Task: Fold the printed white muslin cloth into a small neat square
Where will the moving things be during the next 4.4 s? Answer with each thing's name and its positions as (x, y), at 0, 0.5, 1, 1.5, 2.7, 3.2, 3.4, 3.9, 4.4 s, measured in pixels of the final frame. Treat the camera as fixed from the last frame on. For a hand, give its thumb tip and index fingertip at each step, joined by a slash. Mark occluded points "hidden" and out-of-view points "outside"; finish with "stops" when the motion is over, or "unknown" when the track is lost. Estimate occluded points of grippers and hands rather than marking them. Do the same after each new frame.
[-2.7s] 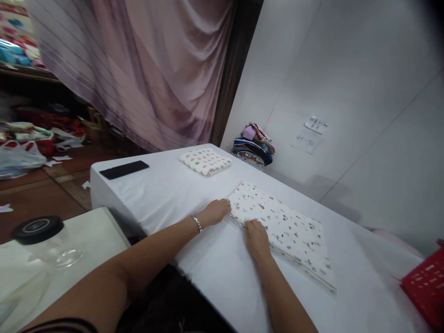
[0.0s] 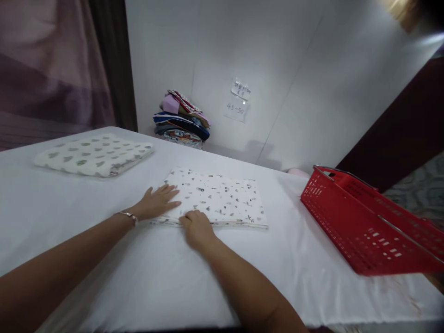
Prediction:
left hand: (177, 202)/(179, 191) (181, 218)/(184, 205) (181, 217)/(183, 205) (181, 218)/(183, 206) (182, 219)/(184, 208) (185, 227)/(190, 216) (184, 224)/(188, 221) (187, 228)/(191, 221) (190, 223)/(190, 223)
right hand: (186, 226)/(181, 224) (245, 216)/(241, 212) (263, 220)/(270, 228) (263, 218)/(269, 223) (265, 222)/(267, 223) (249, 220)/(246, 218) (233, 226)/(230, 222) (228, 226)/(225, 221) (221, 226)/(219, 220)

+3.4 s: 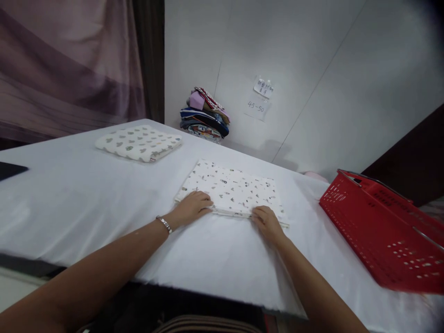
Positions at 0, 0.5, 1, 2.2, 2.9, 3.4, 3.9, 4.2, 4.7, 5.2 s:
right hand: (253, 217)/(250, 213) (248, 216)/(246, 212) (242, 216)/(240, 210) (246, 215)/(239, 211) (244, 216)/(240, 210) (244, 215)/(240, 210) (244, 212)/(240, 209) (242, 214)/(239, 212) (242, 215)/(238, 214) (247, 215)/(239, 212)

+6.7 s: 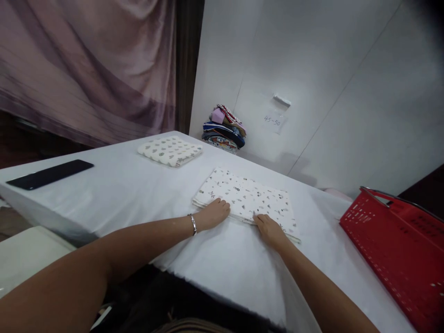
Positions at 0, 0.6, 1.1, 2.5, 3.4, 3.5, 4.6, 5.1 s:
white muslin cloth with small mixed prints: (248, 200) (248, 200) (251, 204) (243, 196) (241, 198) (242, 196) (239, 197) (238, 199)
left hand: (224, 212)/(225, 216) (220, 211)/(230, 207) (217, 214)/(224, 211) (225, 229)/(235, 213) (226, 226)/(236, 213) (226, 225)/(237, 213) (224, 229)/(237, 213) (224, 229)/(236, 214)
right hand: (261, 225)/(252, 217) (253, 223)/(245, 214) (247, 221)/(239, 216) (244, 205)/(239, 202) (222, 181)/(227, 175) (216, 179)/(220, 172) (249, 192)/(253, 186) (264, 193)/(268, 190)

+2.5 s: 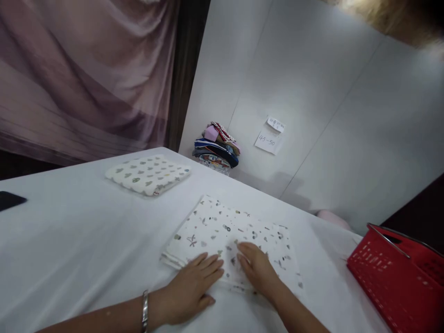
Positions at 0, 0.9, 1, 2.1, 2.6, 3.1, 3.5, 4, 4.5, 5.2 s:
left hand: (211, 304)/(227, 274) (213, 295)/(228, 272) (214, 293)/(229, 271) (210, 301)/(229, 272) (210, 299)/(228, 272) (214, 300)/(227, 272) (213, 308)/(227, 274) (216, 292)/(227, 274) (244, 302)/(253, 285) (252, 287)/(247, 290)
right hand: (238, 258)/(232, 250) (212, 215)/(218, 206) (204, 213)/(209, 202) (244, 230)/(249, 220) (261, 230)/(266, 223) (272, 239)/(279, 232) (265, 261)/(267, 249) (290, 282)/(285, 271) (281, 318)/(273, 293) (272, 295)/(262, 288)

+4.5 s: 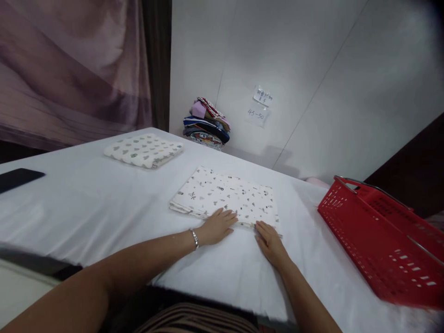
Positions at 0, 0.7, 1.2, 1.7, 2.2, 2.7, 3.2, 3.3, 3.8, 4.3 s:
left hand: (232, 230)/(239, 221) (238, 221)/(235, 224) (237, 219)/(235, 224) (238, 222)/(235, 225) (212, 220)/(212, 221) (159, 205)/(160, 205) (170, 208)/(170, 210) stops
right hand: (259, 237)/(254, 225) (253, 225)/(246, 223) (253, 224)/(247, 224) (253, 226)/(247, 222) (238, 235)/(235, 221) (229, 229)/(227, 218) (180, 205)/(178, 207) (179, 205)/(176, 207) (175, 209)/(176, 210) (176, 208)/(176, 212)

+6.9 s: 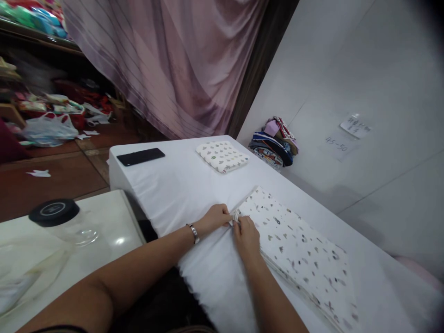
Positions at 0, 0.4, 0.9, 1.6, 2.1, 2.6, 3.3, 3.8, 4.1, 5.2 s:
white muslin cloth with small mixed prints: (295, 246) (293, 246) (292, 245) (292, 243) (289, 236) (290, 240) (285, 234) (289, 239) (306, 250) (312, 254)
left hand: (230, 219)/(228, 218) (236, 219)/(230, 214) (232, 217)/(230, 210) (234, 215)/(231, 209) (235, 215)/(231, 207) (241, 213)/(236, 207) (247, 205)/(236, 202) (246, 206)/(242, 199) (284, 219)/(284, 199) (313, 289)/(335, 276)
right hand: (236, 222)/(236, 225) (235, 223)/(234, 224) (242, 243)/(239, 225) (328, 325)/(322, 303) (325, 318)/(324, 296) (313, 282)/(313, 267) (282, 226)/(287, 222) (281, 223)/(283, 218) (296, 211)/(283, 209) unknown

